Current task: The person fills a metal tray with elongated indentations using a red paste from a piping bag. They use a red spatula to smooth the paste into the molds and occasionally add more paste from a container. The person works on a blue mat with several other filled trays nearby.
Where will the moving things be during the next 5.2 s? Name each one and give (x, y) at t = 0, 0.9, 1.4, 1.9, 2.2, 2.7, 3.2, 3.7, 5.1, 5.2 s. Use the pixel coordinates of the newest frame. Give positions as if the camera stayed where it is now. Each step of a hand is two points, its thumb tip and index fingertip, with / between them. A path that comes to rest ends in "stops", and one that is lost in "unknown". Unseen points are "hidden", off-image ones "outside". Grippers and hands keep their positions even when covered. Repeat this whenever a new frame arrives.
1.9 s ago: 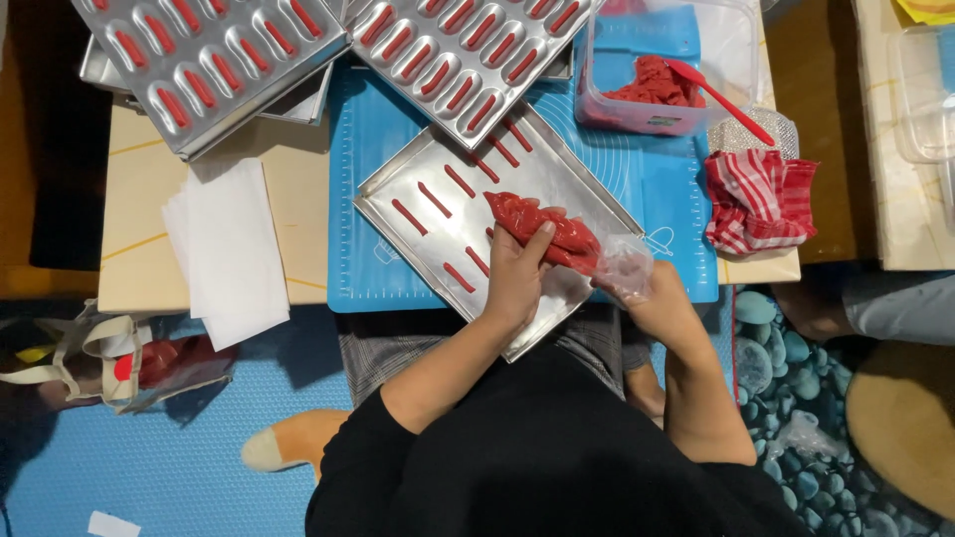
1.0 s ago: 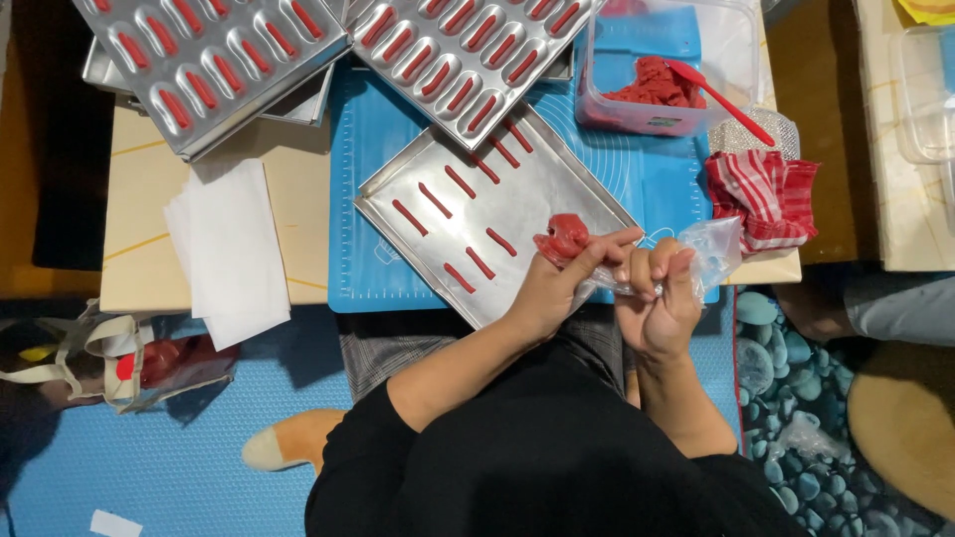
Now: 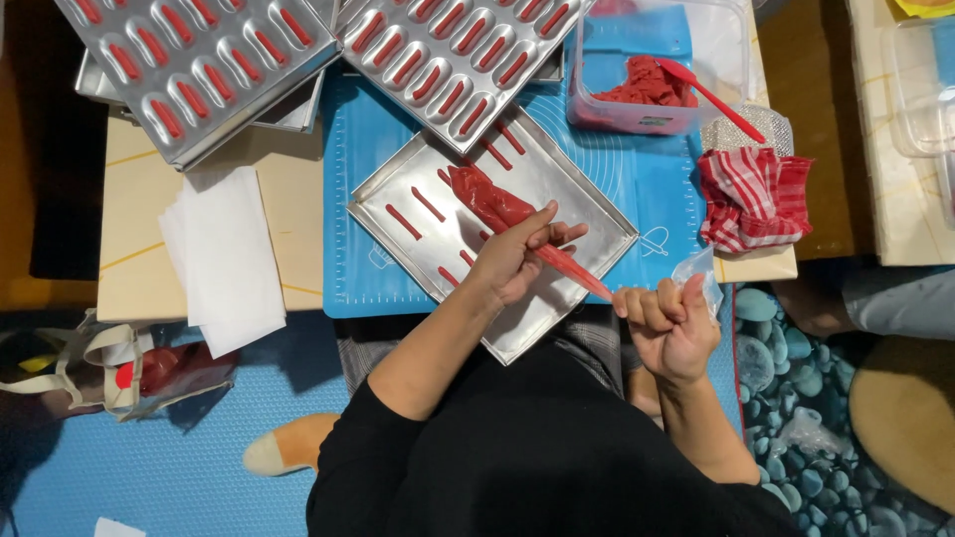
piping bag of red paste: (504, 213) (499, 217) (544, 229) (573, 253) (571, 243) (564, 237) stops
left hand: (550, 203)/(529, 248) (522, 191)/(503, 232) (550, 207)/(538, 200) (574, 221)/(556, 204) (565, 213)/(562, 214) (557, 207)/(557, 217) (544, 207)/(555, 219) (535, 208)/(554, 222) stops
right hand: (703, 276)/(680, 319) (707, 279)/(686, 323) (592, 279)/(611, 255) (599, 269)/(605, 281) (574, 241)/(588, 264) (558, 235)/(571, 264) (554, 236)/(567, 259) (551, 237)/(565, 262) (558, 246)/(569, 263) (558, 245)/(569, 264)

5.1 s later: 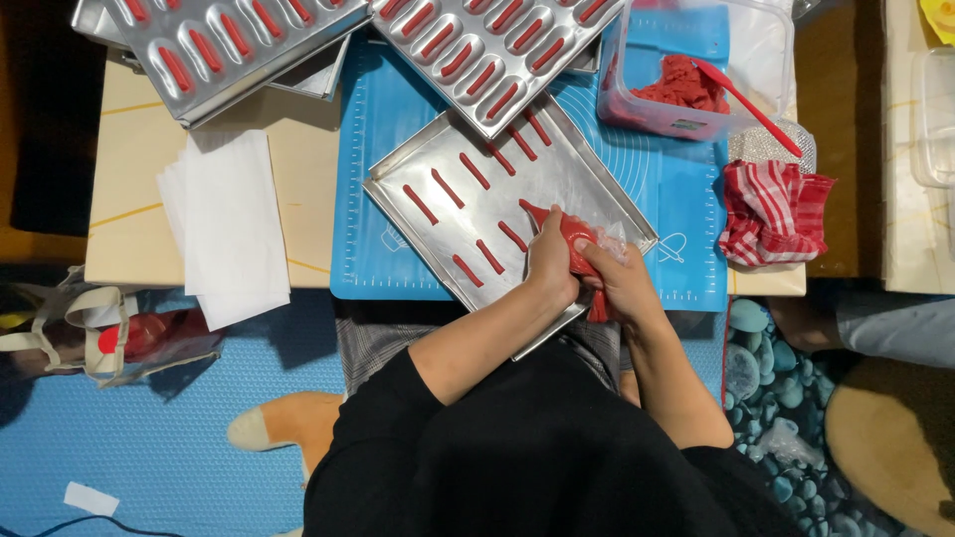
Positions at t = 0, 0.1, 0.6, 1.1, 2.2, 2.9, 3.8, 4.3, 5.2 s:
piping bag of red paste: (577, 242) (578, 242) (581, 246) (585, 251) (590, 263) (594, 270) (596, 274) stops
red spatula: (749, 106) (749, 106) (749, 106) (749, 106) (749, 106) (749, 106) (749, 106) (755, 90) (628, 196)
left hand: (552, 206)/(576, 225) (552, 207)/(576, 226) (555, 210)/(579, 229) (560, 214)/(583, 233) (564, 225)/(586, 244) (569, 233)/(589, 250) (574, 231)/(587, 245) (577, 231)/(592, 246) (571, 236)/(590, 251)
right hand: (575, 244)/(585, 262) (575, 243)/(585, 263) (574, 243)/(587, 263) (580, 248)/(591, 268) (586, 261)/(598, 279) (590, 271)/(600, 289) (781, 154)/(832, 160) (766, 100)/(772, 89) (640, 175)/(651, 179)

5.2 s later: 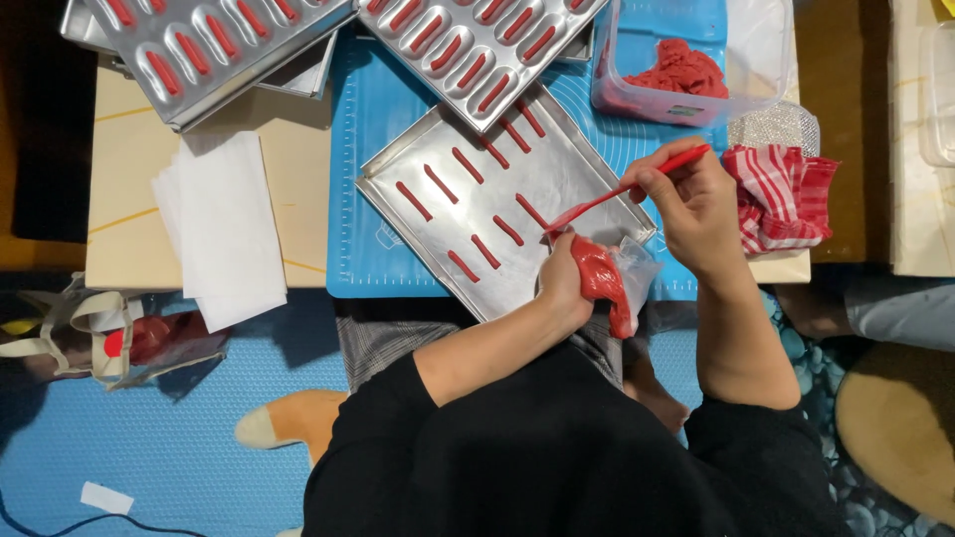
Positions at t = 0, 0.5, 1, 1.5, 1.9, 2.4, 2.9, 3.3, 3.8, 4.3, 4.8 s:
piping bag of red paste: (597, 272) (608, 291) (590, 296) (580, 304) (574, 313) (570, 312) (569, 311) (567, 310) (570, 315) (566, 319) (562, 316)
red spatula: (622, 189) (603, 194) (817, 90) (813, 104) (633, 205) (580, 177) (825, 56) (780, 78) (632, 189) (600, 203) (800, 106)
left hand: (569, 231)/(589, 245) (587, 246)/(602, 266) (573, 247)/(585, 267) (568, 256)/(579, 275) (560, 264)/(572, 284) (555, 263)/(569, 283) (557, 260)/(567, 279) (557, 258)/(565, 278) (557, 264)/(567, 283) (553, 267)/(564, 288) (554, 265)/(560, 283)
right hand: (634, 168)/(646, 171) (609, 173)/(621, 175) (887, 71)/(893, 83) (889, 100)/(884, 109) (680, 189)/(678, 196) (602, 163)/(609, 160) (888, 56)/(885, 57) (825, 62)/(817, 73) (685, 153)/(683, 162) (631, 176)/(632, 181) (872, 111)/(871, 115)

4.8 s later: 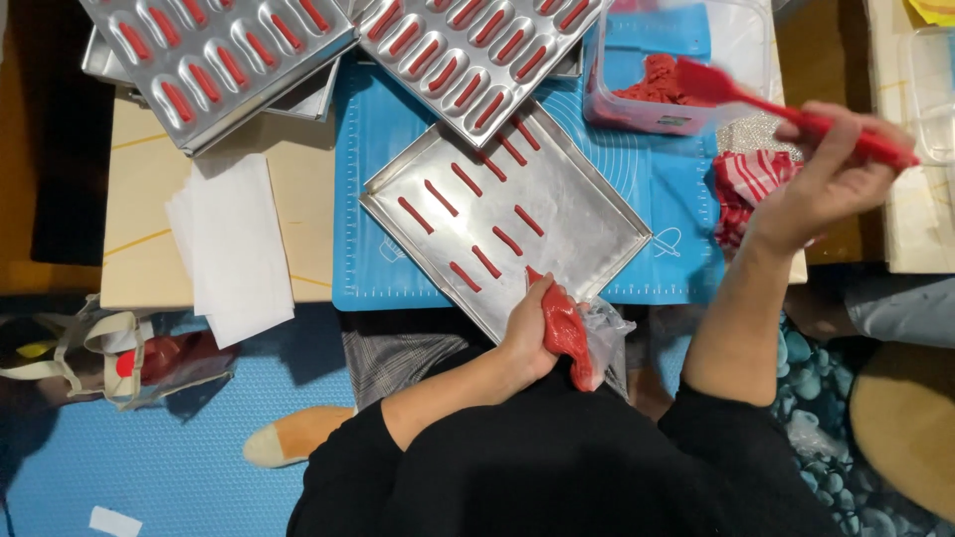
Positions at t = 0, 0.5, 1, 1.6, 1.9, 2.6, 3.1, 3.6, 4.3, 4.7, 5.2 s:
piping bag of red paste: (564, 324) (568, 324) (567, 318) (608, 224) (616, 227) (598, 219) (595, 218) (597, 221) (604, 227) (609, 234) (611, 240)
red spatula: (783, 112) (713, 94) (766, 69) (739, 99) stops
left hand: (554, 274)/(560, 291) (556, 273)/(564, 291) (556, 269)/(564, 285) (603, 183)/(603, 204) (597, 182)/(618, 198) (568, 189)/(597, 198) (559, 192)/(593, 204) (561, 194)/(594, 207) (576, 203)/(605, 212) (580, 209)/(609, 218) (583, 215)/(610, 225)
right hand: (851, 114)/(851, 119) (710, 87)/(704, 86) (779, 73)/(779, 67) (594, 245)/(616, 204) (601, 243)/(616, 231) (583, 229)/(596, 219) (579, 230)/(589, 221) (576, 227)/(590, 229) (586, 235)/(600, 239) (589, 244)/(603, 246) (590, 246)/(606, 255)

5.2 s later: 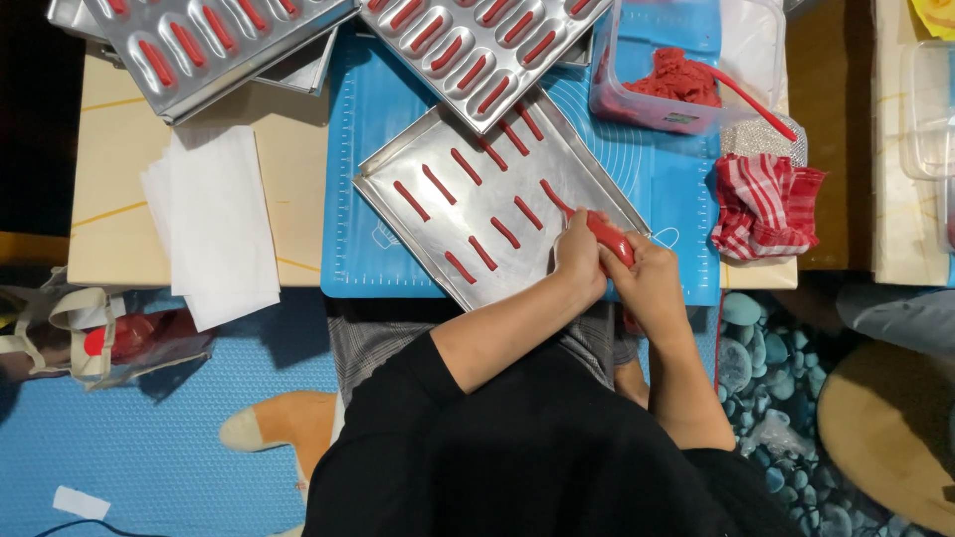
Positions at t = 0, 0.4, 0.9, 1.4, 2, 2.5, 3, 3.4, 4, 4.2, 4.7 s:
piping bag of red paste: (609, 236) (607, 239) (614, 250) (614, 251) (613, 255) (602, 289) (566, 291) (560, 295) (554, 300) stops
red spatula: (748, 98) (748, 98) (748, 98) (800, 129) (643, 175) (632, 181) (780, 68) (777, 120) (620, 163) (628, 153) (610, 160)
left hand: (581, 209)/(608, 221) (580, 212)/(605, 223) (586, 214)/(601, 221) (584, 212)/(600, 222) (580, 215)/(602, 225) (574, 238)/(597, 256) (548, 240)/(559, 258) (540, 242)/(554, 263) (534, 250)/(552, 269) stops
right hand: (588, 241)/(604, 252) (589, 251)/(602, 255) (754, 120)/(804, 86) (866, 114)/(874, 125) (667, 151)/(681, 151) (649, 161)/(662, 160) (832, 67)/(839, 74) (836, 130)/(837, 141) (652, 138)/(652, 147) (670, 132)/(668, 137) (629, 146)/(641, 141)

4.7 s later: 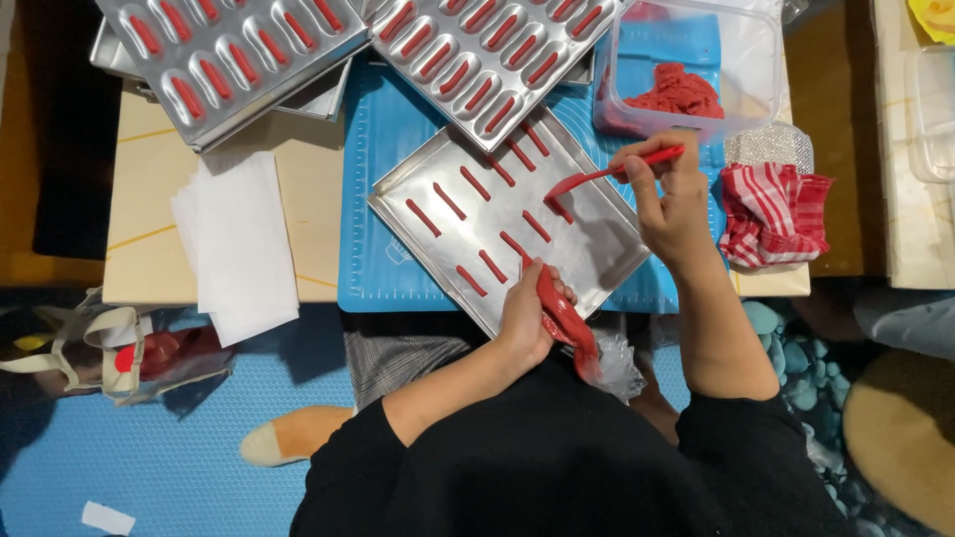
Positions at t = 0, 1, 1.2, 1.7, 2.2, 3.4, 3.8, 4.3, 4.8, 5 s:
piping bag of red paste: (561, 309) (622, 221) (632, 215) (625, 212) (628, 210) (627, 209) (627, 210) (628, 211) (634, 217) (637, 221)
red spatula: (612, 170) (740, 109) stops
left hand: (538, 262)/(555, 278) (620, 195)/(613, 191) (616, 183)/(618, 184) (593, 186)/(614, 194) (588, 183)/(607, 187) (594, 176)/(623, 190) (594, 178)/(627, 192) (594, 180)/(626, 194) (605, 191)/(631, 197) (612, 197)/(635, 201)
right hand: (629, 156)/(641, 152) (611, 242)/(636, 218) (618, 235)/(646, 206) (617, 228)/(625, 216) (636, 223)/(631, 216) (628, 218)/(624, 212) (630, 218)/(628, 209) (630, 221)/(628, 215) (635, 224)/(632, 222) (639, 227)/(636, 225)

